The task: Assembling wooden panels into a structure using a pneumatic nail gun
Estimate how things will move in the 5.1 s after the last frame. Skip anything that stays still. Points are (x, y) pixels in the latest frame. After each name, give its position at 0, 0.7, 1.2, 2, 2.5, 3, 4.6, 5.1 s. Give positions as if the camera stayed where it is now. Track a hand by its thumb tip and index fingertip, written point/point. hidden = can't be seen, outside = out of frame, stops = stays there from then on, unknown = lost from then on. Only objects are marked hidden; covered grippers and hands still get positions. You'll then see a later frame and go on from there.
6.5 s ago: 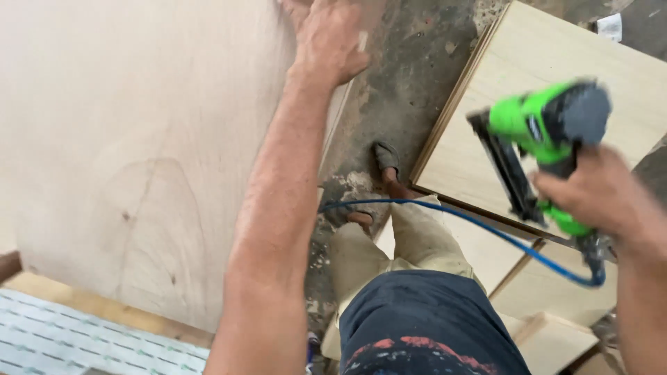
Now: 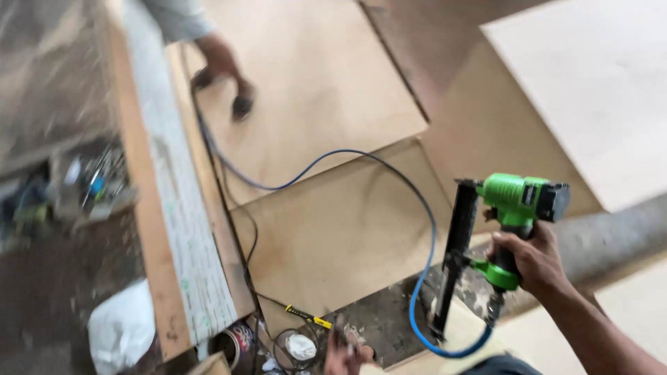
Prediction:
green pneumatic nail gun: (502, 227) outside outside outside outside outside hidden hidden
right hand: (491, 236)/(491, 222) (663, 233)/outside (655, 246)/outside outside outside/(666, 338) outside unknown

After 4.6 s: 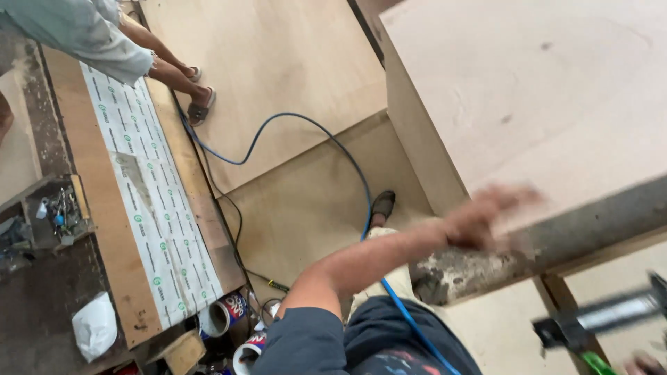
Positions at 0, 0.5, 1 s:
left hand: (523, 248)/(544, 201) (395, 46)/(392, 38) (400, 63)/(381, 52)

